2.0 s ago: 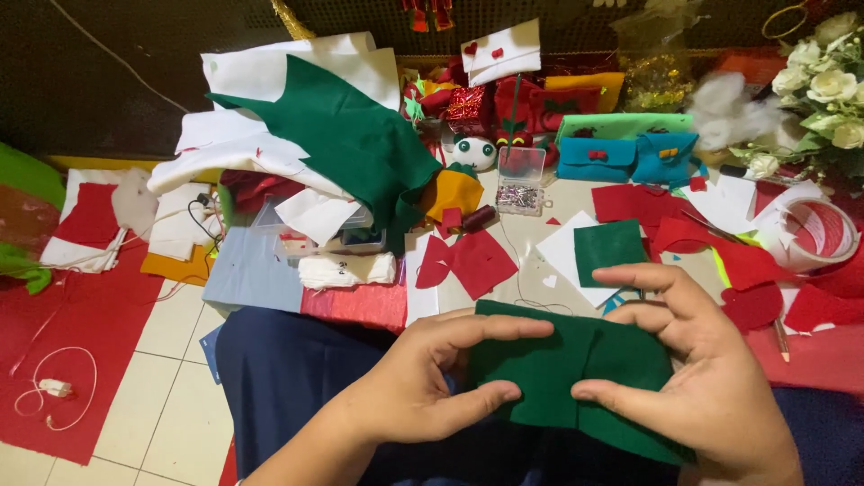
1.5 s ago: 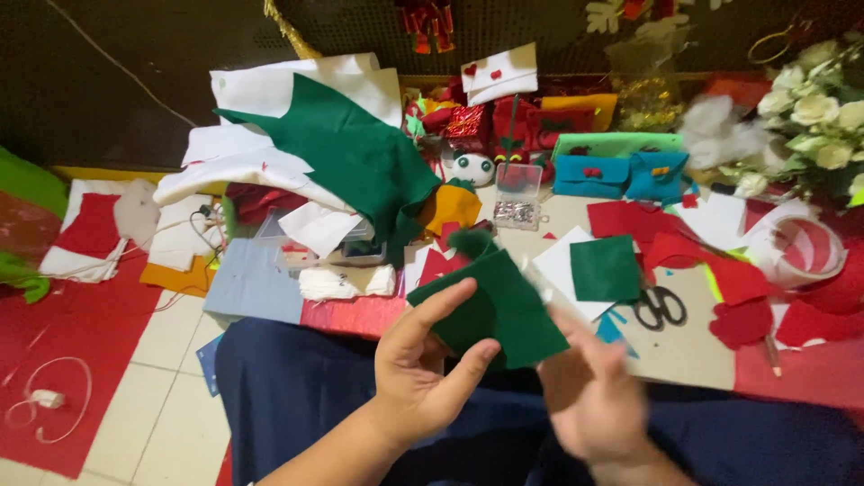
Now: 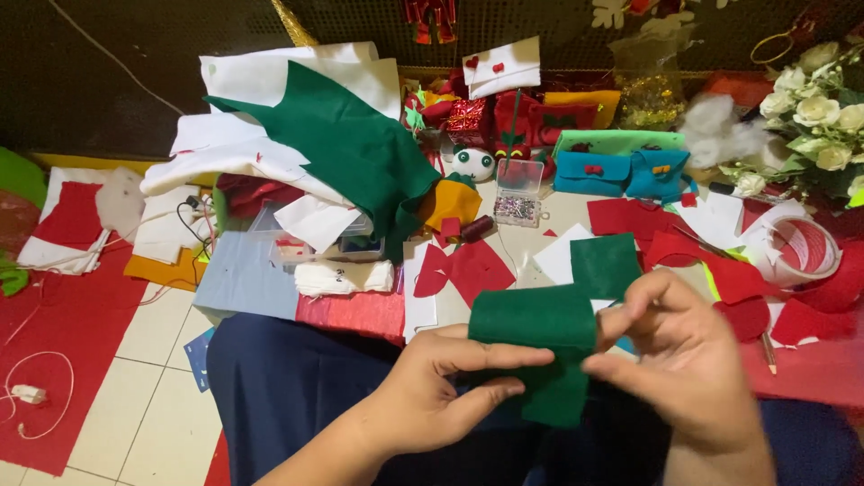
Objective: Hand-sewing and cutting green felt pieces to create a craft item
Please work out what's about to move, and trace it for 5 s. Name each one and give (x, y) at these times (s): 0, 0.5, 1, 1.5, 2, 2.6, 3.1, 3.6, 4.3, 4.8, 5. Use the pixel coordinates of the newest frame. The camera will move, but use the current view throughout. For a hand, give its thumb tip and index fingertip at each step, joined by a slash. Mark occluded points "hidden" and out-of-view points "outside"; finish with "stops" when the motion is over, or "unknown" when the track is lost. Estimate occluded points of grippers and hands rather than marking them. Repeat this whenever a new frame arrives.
folded green felt piece: (535, 344) (489, 337) (483, 382) (488, 400) (494, 401) (497, 409) (504, 407) (509, 412) stops
black-handled scissors: hidden (659, 296) (721, 274) (656, 378) (648, 389) (641, 393) (647, 405) (636, 406) (631, 404) (626, 409) (623, 410)
left hand: (508, 394)/(540, 360) (466, 381)/(496, 345) (457, 429)/(491, 387) (461, 446)/(496, 403) (464, 452)/(502, 409) (466, 456)/(509, 414) (470, 459)/(512, 418) (473, 463)/(516, 423) (472, 464)/(518, 424) (475, 465)/(521, 431) (475, 466)/(521, 432)
right hand: (602, 360)/(637, 315) (648, 308)/(679, 298) (725, 299)/(744, 276) (681, 480)/(702, 376) outside/(695, 394) (674, 481)/(702, 406) outside/(706, 415) outside/(692, 413) (660, 482)/(694, 418) outside/(688, 422) outside/(685, 425)

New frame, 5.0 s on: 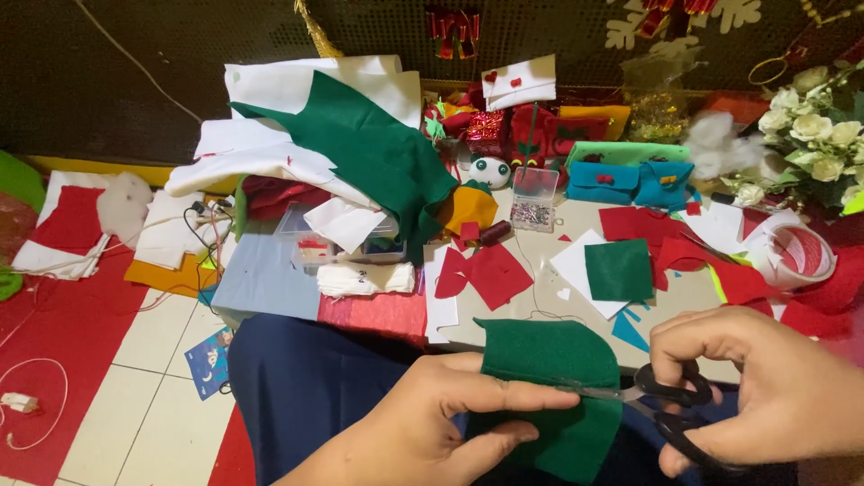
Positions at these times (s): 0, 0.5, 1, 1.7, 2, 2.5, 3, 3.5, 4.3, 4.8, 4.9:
folded green felt piece: (551, 392) (550, 392) (547, 398) (558, 386) (565, 336) (544, 330) (545, 333) (570, 340) (572, 355) (581, 355) (587, 363)
black-handled scissors: (640, 396) (645, 396) (700, 325) (730, 374) (726, 357) (666, 375) (685, 368) (704, 371) (716, 379) (737, 417) (745, 432)
left hand: (514, 439)/(562, 403) (515, 439)/(562, 399) (504, 438)/(555, 425) (508, 383)/(497, 268) (520, 408)/(512, 319) (521, 371)/(532, 310) (526, 392)/(532, 312) (532, 418)/(565, 371) (499, 379)/(429, 273) (548, 480)/(577, 427) (546, 463)/(572, 375)
right hand: (667, 466)/(699, 407) (684, 442)/(704, 408) (685, 397)/(641, 309) (621, 386)/(689, 330) (626, 357)/(689, 320) (567, 414)/(646, 329) (601, 377)/(662, 338) (618, 374)/(669, 330) (624, 379)/(679, 340) (627, 401)/(707, 363) (626, 407)/(716, 372)

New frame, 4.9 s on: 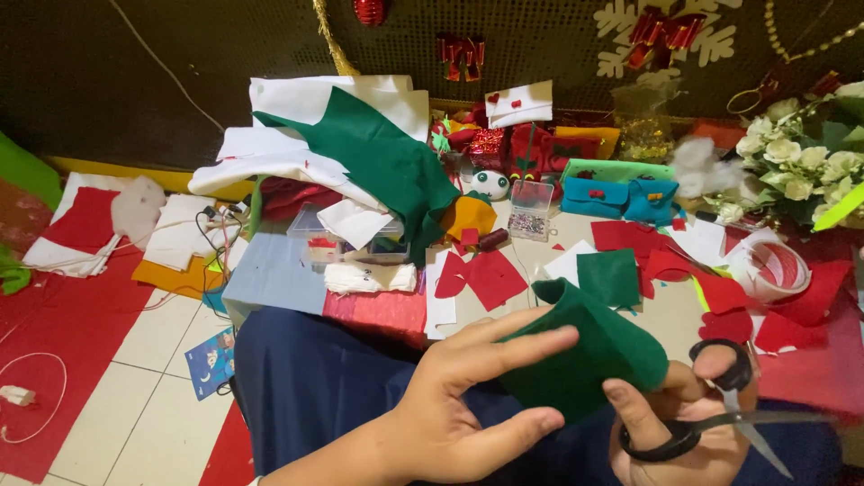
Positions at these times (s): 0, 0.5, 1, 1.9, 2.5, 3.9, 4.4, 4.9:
folded green felt piece: (583, 348) (475, 302) (449, 318) (458, 312) stops
black-handled scissors: (722, 412) (668, 285) (629, 299) (637, 289) stops
needle with dark thread: (548, 324) (548, 324) (548, 324) (548, 324) (548, 324) (548, 324) (538, 328) (528, 332)
left hand: (546, 424)/(570, 346) (463, 292)/(471, 272) (432, 309)/(440, 297) (442, 306)/(448, 293) stops
right hand: (618, 395)/(698, 363) (633, 294)/(658, 284) (627, 316)/(650, 302) (594, 298)/(601, 293) (573, 259)/(580, 246) (607, 171)/(606, 154) (550, 326)/(539, 313) (534, 338)/(528, 320)

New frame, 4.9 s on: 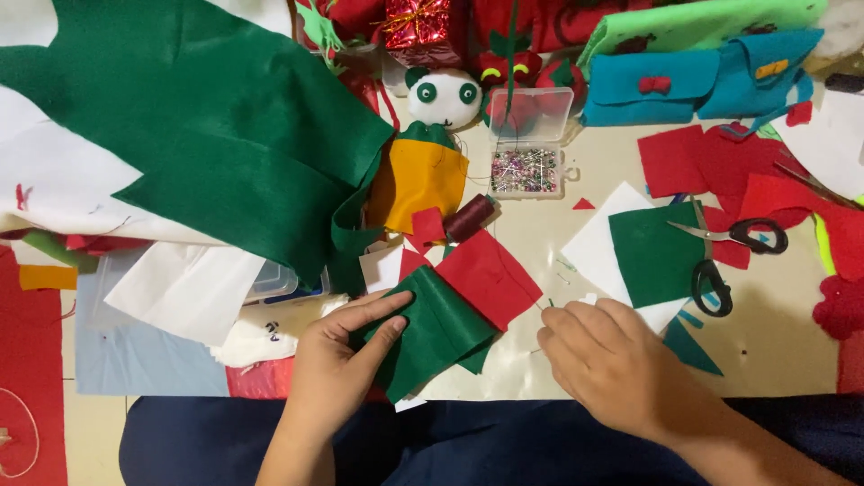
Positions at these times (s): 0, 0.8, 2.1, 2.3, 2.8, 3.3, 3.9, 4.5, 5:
folded green felt piece: (429, 331) outside outside outside outside (509, 365) (495, 347) stops
needle with dark thread: (543, 346) hidden hidden outside (603, 473) hidden hidden (535, 261) (544, 268)
left hand: (402, 326)/(408, 301) outside outside outside outside (448, 380)/(464, 335) (433, 376)/(457, 331) (437, 373)/(458, 329) (440, 377)/(460, 331)
right hand: (553, 359)/(541, 331) outside outside outside outside (568, 340)/(550, 325) (578, 270)/(561, 256) (558, 258)/(542, 245) (621, 307)/(621, 295)

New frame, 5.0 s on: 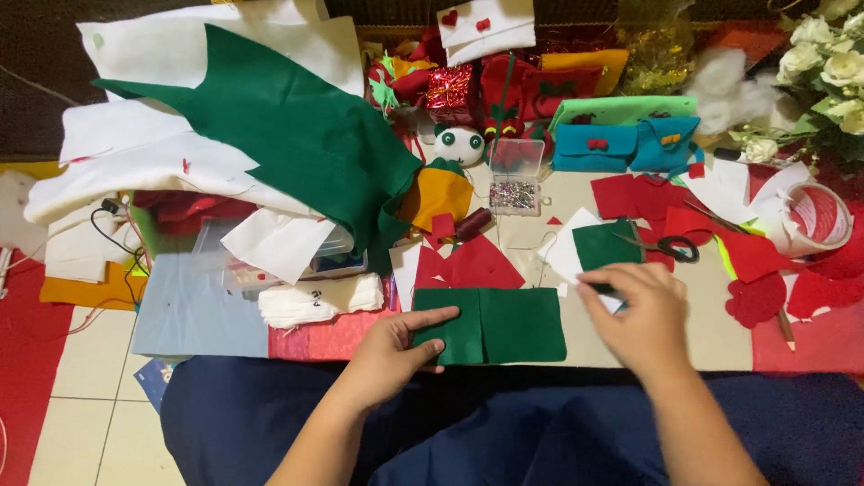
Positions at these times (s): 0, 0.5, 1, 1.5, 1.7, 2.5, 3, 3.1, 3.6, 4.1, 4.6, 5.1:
left hand: (442, 347)/(459, 312) (435, 347)/(450, 311) (433, 350)/(452, 316) (426, 359)/(448, 318) stops
right hand: (583, 292)/(582, 283) (560, 287)/(567, 285) (593, 300)/(584, 271) (477, 365)/(461, 353) (478, 369)/(463, 356) (474, 365)/(461, 353) (474, 360)/(463, 350) (474, 360)/(462, 351) (468, 357)/(474, 347) (469, 353)/(482, 339) (473, 356)/(483, 339) (468, 363)/(465, 347)

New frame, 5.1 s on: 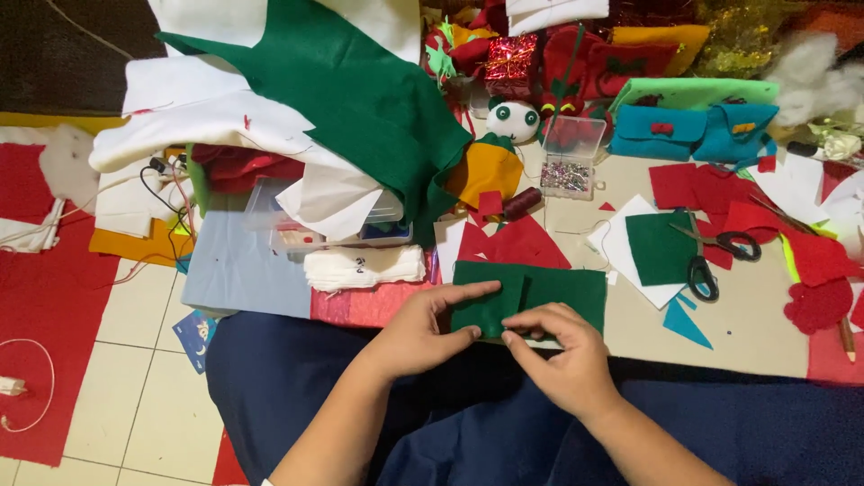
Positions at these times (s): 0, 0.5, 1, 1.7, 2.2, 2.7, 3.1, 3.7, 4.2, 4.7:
folded green felt piece: (528, 301) (525, 300) (529, 307) (527, 308) (514, 311) (514, 312) stops
small ball-head pin: hidden hidden hidden hidden (518, 303) (515, 301) (513, 299) (510, 296) (511, 292) (508, 287)
left hand: (469, 337)/(495, 291) (466, 337)/(493, 289) (469, 341)/(492, 294) (476, 343)/(494, 289) (480, 326)/(491, 294) (479, 326)/(492, 294) (479, 329)/(494, 299) (485, 298)/(461, 275) stops
right hand: (510, 341)/(509, 325) (532, 330)/(528, 312) (606, 258)/(606, 255) (613, 264)/(622, 264) (528, 299)/(529, 298) (525, 291)/(527, 292) (524, 292)/(528, 294) (519, 297)/(519, 293) (521, 291)/(515, 287) (517, 287)/(515, 285)

